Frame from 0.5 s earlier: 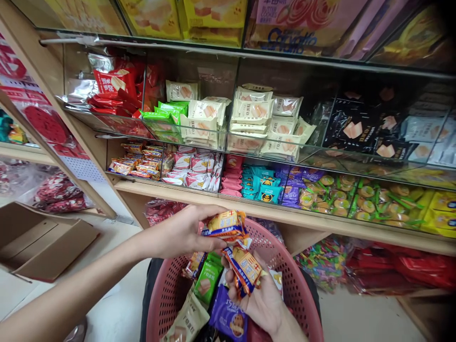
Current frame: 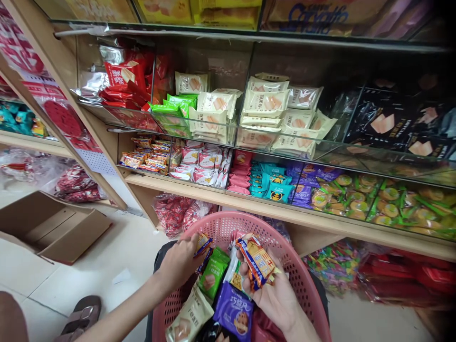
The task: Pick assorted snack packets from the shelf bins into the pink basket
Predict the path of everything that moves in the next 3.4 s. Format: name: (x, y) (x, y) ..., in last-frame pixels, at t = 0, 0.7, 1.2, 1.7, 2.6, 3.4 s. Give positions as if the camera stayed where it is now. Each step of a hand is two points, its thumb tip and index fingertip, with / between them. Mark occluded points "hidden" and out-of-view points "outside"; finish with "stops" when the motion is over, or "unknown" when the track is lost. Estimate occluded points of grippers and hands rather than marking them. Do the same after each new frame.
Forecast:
orange and blue snack packets: (256, 259) (250, 264) (237, 297) (240, 329) hidden hidden
left hand: (201, 252)/(200, 239) (197, 254)/(204, 232) (215, 296)/(252, 260) (236, 323)/(252, 312) (199, 253)/(194, 246) (200, 248)/(194, 245)
right hand: (262, 254)/(245, 244) (254, 257)/(241, 253) (244, 256)/(222, 272) (235, 269)/(217, 287) (306, 286)/(279, 261) (316, 287)/(290, 267)

